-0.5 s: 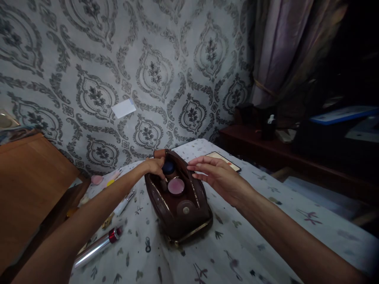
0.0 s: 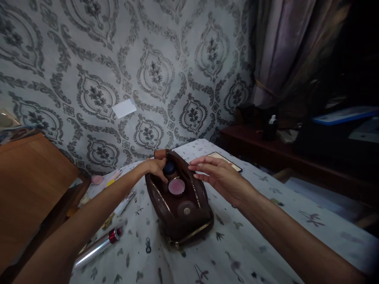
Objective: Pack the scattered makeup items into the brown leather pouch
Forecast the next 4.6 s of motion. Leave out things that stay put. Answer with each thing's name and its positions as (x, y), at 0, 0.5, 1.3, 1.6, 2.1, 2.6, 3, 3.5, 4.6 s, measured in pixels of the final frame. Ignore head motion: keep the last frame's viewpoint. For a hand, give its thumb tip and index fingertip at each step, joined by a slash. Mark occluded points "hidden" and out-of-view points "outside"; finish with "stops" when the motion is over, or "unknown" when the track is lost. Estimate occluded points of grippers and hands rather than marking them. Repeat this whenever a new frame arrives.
left hand: (166, 183)/(168, 163) (164, 181)/(170, 167) (152, 169)/(160, 160) (152, 170)/(161, 161) (150, 171)/(159, 164) (151, 171)/(159, 165) (150, 172)/(158, 166) (151, 172)/(159, 167) (154, 164)/(159, 166)
right hand: (194, 164)/(193, 164) (173, 168)/(166, 169) (159, 178)/(160, 174) (169, 173)/(168, 168) (165, 176)/(169, 169) (170, 177)/(168, 174) (174, 179)/(172, 176) (174, 180)/(172, 172) (175, 206)/(183, 220)

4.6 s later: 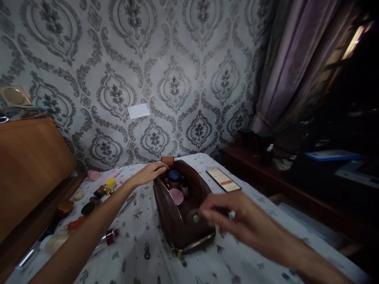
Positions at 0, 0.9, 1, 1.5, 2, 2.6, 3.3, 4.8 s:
left hand: (166, 168)/(169, 171) (143, 228)/(137, 245) (132, 227)/(130, 241) (104, 217)/(105, 213) (101, 207)/(105, 206) (88, 206)/(94, 200) (48, 232)/(60, 222) (80, 234)/(86, 229)
right hand: (202, 210)/(205, 225) (129, 275)/outside (123, 271)/outside (115, 271)/(121, 282) stops

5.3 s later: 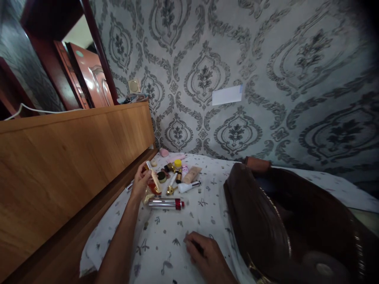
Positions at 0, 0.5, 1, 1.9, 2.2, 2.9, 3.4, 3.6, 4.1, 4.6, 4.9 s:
slim cream tube with silver cap: (154, 176) (182, 198) (189, 206) (192, 208) (192, 207) (271, 177) (330, 195) (320, 200) (309, 206) (311, 207) (308, 205)
left hand: (152, 170)/(148, 162) (178, 187)/(177, 172) (185, 193)/(184, 177) (188, 191)/(185, 183) (182, 184)/(183, 183) (260, 147)/(238, 145) (339, 169)/(315, 163) (332, 180)/(320, 177) (314, 192)/(310, 190) (308, 188)/(308, 192) (301, 189)/(306, 190)
right hand: (186, 242)/(187, 252) (199, 224)/(188, 223) (198, 224)/(191, 232) (202, 222)/(198, 231) (203, 222)/(198, 230) (208, 225)/(195, 229) (207, 225)/(196, 231) (206, 224)/(195, 231) (206, 225)/(195, 232) stops

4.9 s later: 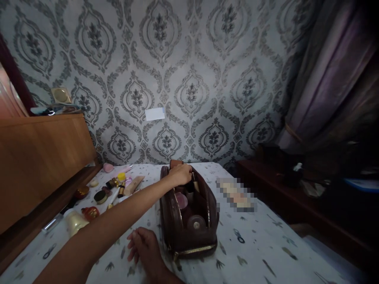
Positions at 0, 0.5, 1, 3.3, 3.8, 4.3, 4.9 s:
wide beige tube: (133, 185) (133, 185) (133, 185) (133, 185) (133, 185) (133, 185) (122, 185)
small jar with black lid: (110, 185) (110, 185) (110, 185) (102, 180) stops
left hand: (190, 175)/(193, 175) (186, 171)/(189, 172) (151, 203)/(161, 198) (105, 181)/(101, 181) (119, 175)/(118, 172) (127, 175)/(125, 176) (118, 185)/(119, 187)

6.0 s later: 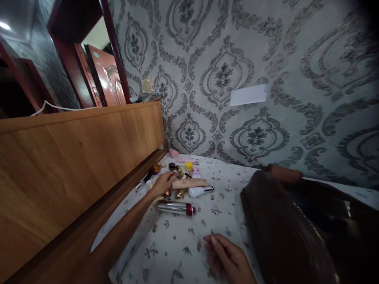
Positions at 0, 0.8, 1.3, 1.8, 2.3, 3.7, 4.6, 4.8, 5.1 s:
red jar with gold lid: (156, 169) (156, 169) (156, 168) (161, 174) (171, 184) (205, 216) (198, 217) stops
left hand: (174, 177)/(177, 177) (158, 172)/(157, 164) (159, 171)/(157, 166) unknown
right hand: (211, 236)/(204, 243) (211, 235)/(205, 244) (211, 236)/(204, 243) (209, 236)/(204, 245) (198, 229)/(197, 230) (209, 218)/(204, 215) (202, 226)/(204, 214) (204, 225)/(203, 213) (209, 222)/(205, 215)

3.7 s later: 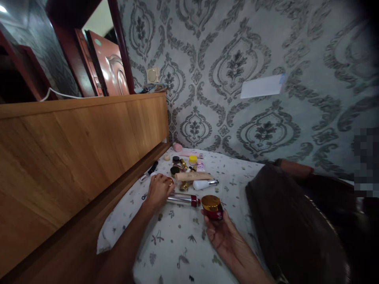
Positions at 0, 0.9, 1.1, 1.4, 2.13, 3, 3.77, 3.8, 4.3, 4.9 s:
red jar with gold lid: (212, 207) (207, 208) (209, 209) (210, 209) (233, 214) outside (359, 234) (358, 233) (350, 233) (349, 230)
left hand: (175, 186)/(173, 187) (207, 221)/(205, 198) (206, 216)/(203, 197) (203, 212)/(202, 195) (225, 215)/(221, 194) (372, 224)/(367, 205) (331, 236)/(311, 208) (331, 237)/(311, 208) (328, 237)/(306, 207) (320, 234)/(303, 208)
right hand: (216, 209)/(210, 206) (210, 216)/(210, 205) (211, 216)/(210, 205) (216, 213)/(211, 206) (221, 211)/(211, 210) (222, 211)/(214, 212) stops

